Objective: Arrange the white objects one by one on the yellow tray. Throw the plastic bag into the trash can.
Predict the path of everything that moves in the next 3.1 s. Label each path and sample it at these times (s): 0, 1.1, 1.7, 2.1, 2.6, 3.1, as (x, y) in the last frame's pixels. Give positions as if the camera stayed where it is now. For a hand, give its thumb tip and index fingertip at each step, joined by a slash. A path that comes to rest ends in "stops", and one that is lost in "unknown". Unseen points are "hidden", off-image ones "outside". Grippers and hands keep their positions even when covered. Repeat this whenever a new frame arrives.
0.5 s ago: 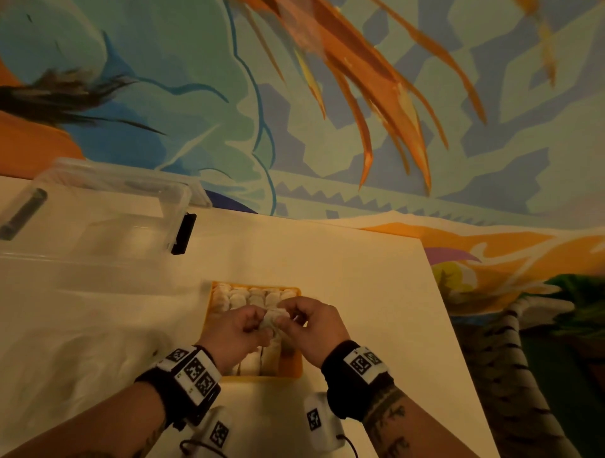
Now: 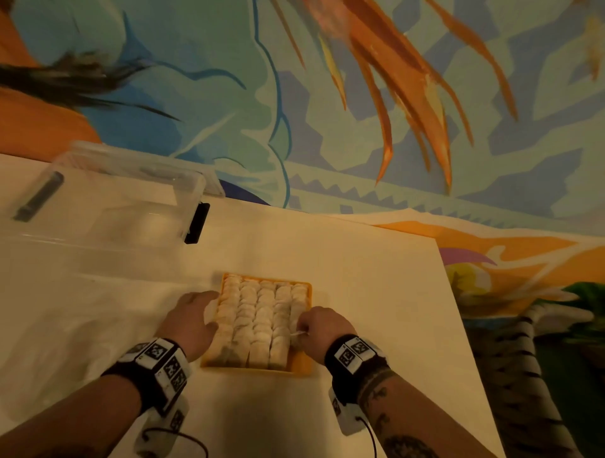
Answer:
yellow tray: (260, 324) (260, 324) (266, 310) stops
clear plastic bag: (71, 359) (71, 359) (71, 359) (71, 359) (75, 333) (73, 291)
left hand: (215, 321)/(217, 291) (211, 334)/(214, 300) (216, 316)/(222, 287) (86, 317)/(51, 300) (81, 313)/(98, 296) (114, 277)/(133, 263)
right hand: (298, 335)/(300, 329) (301, 342)/(318, 315) (311, 336)/(317, 306) (303, 334)/(322, 306) (191, 331)/(203, 298) (182, 263)/(204, 269)

